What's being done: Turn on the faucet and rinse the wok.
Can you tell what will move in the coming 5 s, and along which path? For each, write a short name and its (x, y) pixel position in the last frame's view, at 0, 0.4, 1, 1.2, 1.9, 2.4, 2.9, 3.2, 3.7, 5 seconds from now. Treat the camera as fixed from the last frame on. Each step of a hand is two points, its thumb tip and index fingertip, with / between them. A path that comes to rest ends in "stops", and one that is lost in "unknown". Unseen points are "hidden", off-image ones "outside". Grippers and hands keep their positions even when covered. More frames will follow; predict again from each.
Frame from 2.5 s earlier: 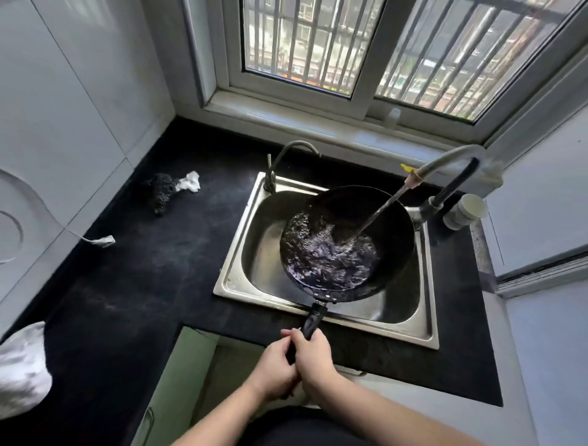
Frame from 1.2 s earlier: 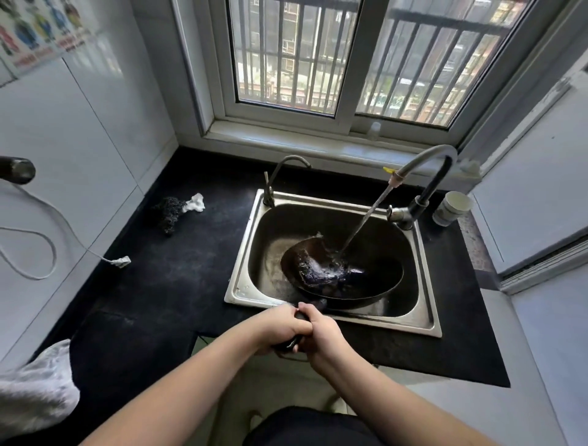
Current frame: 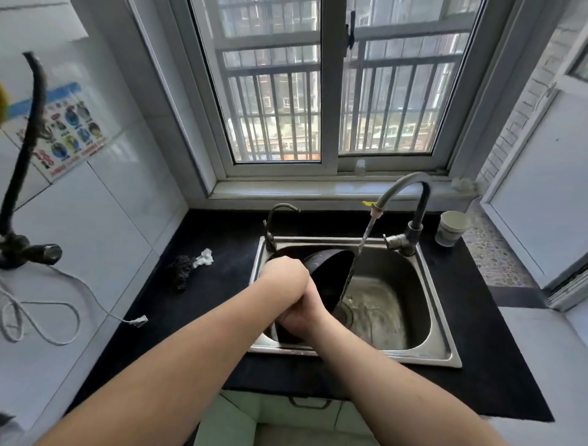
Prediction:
black wok with long handle: hidden (366, 277) (389, 263) (385, 262) (383, 280) (376, 305) (371, 319) (370, 322) (369, 321) (346, 288)

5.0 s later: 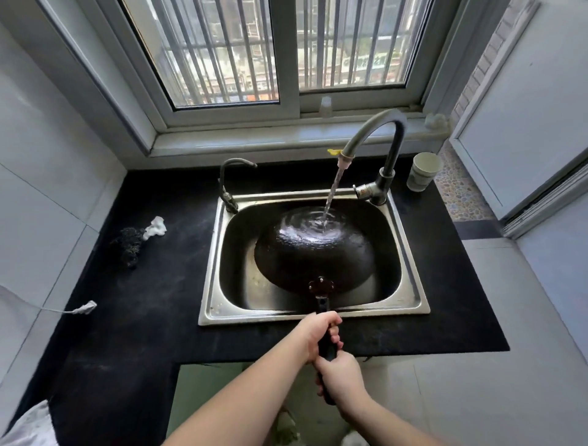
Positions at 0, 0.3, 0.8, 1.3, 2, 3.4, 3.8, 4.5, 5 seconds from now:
black wok with long handle: (314, 250) (312, 246) (308, 247) (306, 246) (313, 254) (334, 251) (332, 240) (322, 248) (313, 274)
left hand: (339, 325)/(332, 326) (334, 318)/(324, 319) (331, 319)/(320, 323) (327, 322)/(318, 324) (334, 327)/(324, 330) (358, 307)/(354, 316) (358, 277)/(343, 286) (345, 265)/(336, 272) (330, 298)/(328, 313)
right hand: (315, 358)/(319, 367) (306, 351)/(310, 359) (307, 356)/(313, 363) (300, 358)/(305, 364) (308, 364)/(312, 375) (325, 336)/(331, 338) (332, 291)/(345, 294) (327, 274)/(334, 284) (331, 308)/(334, 321)

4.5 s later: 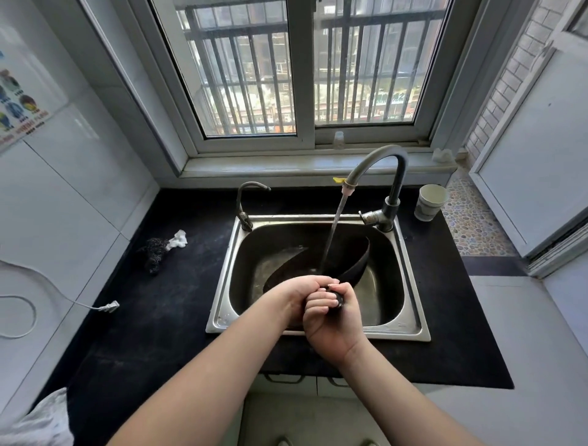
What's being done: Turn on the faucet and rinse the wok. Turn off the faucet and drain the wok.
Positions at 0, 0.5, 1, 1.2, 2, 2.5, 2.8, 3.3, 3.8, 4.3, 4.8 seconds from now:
black wok with long handle: (319, 264) (312, 290) (308, 292) (303, 291) (294, 287) (308, 280) (314, 277) (318, 276) (320, 276) (323, 275) (318, 280)
left hand: (341, 283)/(330, 287) (328, 315)/(323, 328) (336, 338)/(344, 349) (328, 342)/(339, 351) (304, 336)/(313, 347) (321, 341)/(319, 341) (321, 335)/(318, 340) (321, 334)/(319, 341) (320, 334)/(314, 340) (327, 339)/(322, 341) (326, 339)/(324, 348)
right hand: (321, 288)/(326, 297) (327, 323)/(327, 334) (333, 346)/(329, 364) (320, 356)/(316, 368) (316, 322)/(312, 344) (359, 251)/(355, 253) (360, 216)/(360, 203) (357, 209)/(356, 209) (369, 201)/(369, 199) (354, 281)/(363, 307) (313, 328)/(317, 347)

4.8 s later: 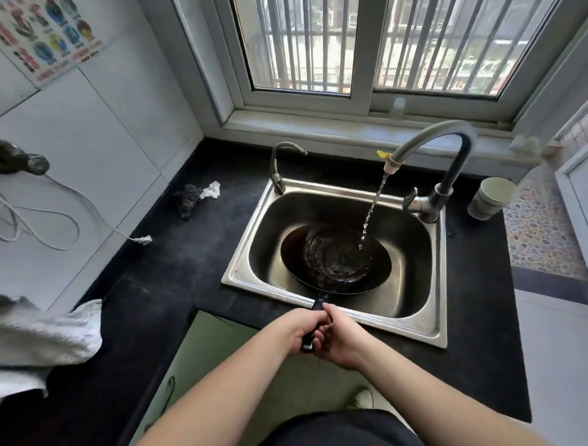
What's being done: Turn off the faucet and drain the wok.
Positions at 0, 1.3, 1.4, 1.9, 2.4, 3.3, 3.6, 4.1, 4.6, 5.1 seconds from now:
left hand: (332, 319)/(327, 327) (310, 358)/(311, 350) (310, 358)/(309, 352) (312, 350)/(313, 342) (320, 350)/(318, 346) (318, 360)/(318, 355) stops
right hand: (322, 305)/(320, 324) (298, 324)/(295, 332) (297, 323)/(291, 332) (295, 325)/(292, 335) (301, 323)/(304, 328) (302, 330)/(304, 335) (300, 333)/(300, 339) (300, 330)/(302, 337) (300, 334)/(299, 338) (301, 329)/(303, 334)

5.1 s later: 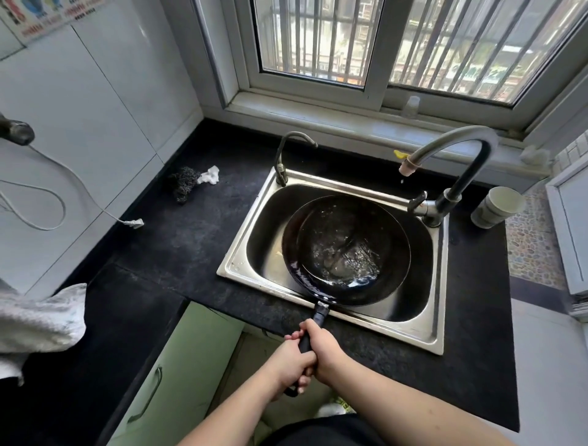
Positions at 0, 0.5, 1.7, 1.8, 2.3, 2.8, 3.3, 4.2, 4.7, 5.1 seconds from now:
black wok with long handle: (346, 250) (350, 250) (360, 243) (358, 244) (365, 251) (354, 263) (345, 263) (341, 239) (343, 227) (329, 219)
left hand: (312, 361)/(313, 355) (312, 358)/(314, 353) (309, 360)/(318, 349) (309, 362)/(317, 351) (317, 376)/(320, 366) (306, 355)/(307, 350) (308, 327)/(313, 318) (286, 329)/(281, 313) (289, 337)/(282, 320) (288, 357)/(293, 353)
right hand: (299, 327)/(301, 333) (299, 330)/(296, 336) (301, 328)/(291, 342) (301, 329)/(290, 341) (307, 339)/(294, 356) (299, 322)/(294, 331) (294, 295)/(295, 310) (277, 290)/(277, 300) (280, 285)/(288, 300) (273, 293)/(277, 308)

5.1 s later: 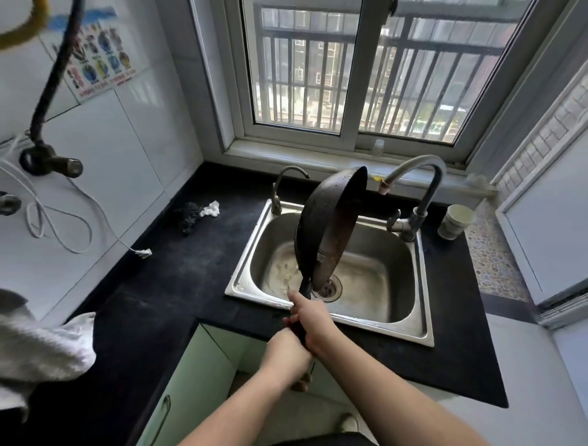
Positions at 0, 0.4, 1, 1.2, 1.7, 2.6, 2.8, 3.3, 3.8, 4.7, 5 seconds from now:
black wok with long handle: (329, 226) (330, 214) (321, 192) (330, 169) (341, 125) (343, 142) (336, 163) (359, 55) (331, 109) (328, 181) (353, 188)
left hand: (306, 346)/(309, 344) (290, 338)/(290, 338) (275, 331)/(274, 336) (269, 316)/(265, 325) (263, 292)/(260, 304) (265, 268)/(260, 280) (269, 275)/(264, 286) (273, 255)/(272, 267) (279, 275)/(273, 290) (275, 307)/(271, 317) (315, 319)/(311, 325)
right hand: (287, 294)/(292, 305) (276, 288)/(281, 295) (263, 282)/(271, 283) (258, 262)/(264, 265) (253, 232)/(260, 235) (258, 220)/(268, 223) (261, 227)/(270, 230) (256, 193)/(266, 199) (260, 226)/(265, 227) (262, 260)/(273, 261) (290, 271)/(302, 272)

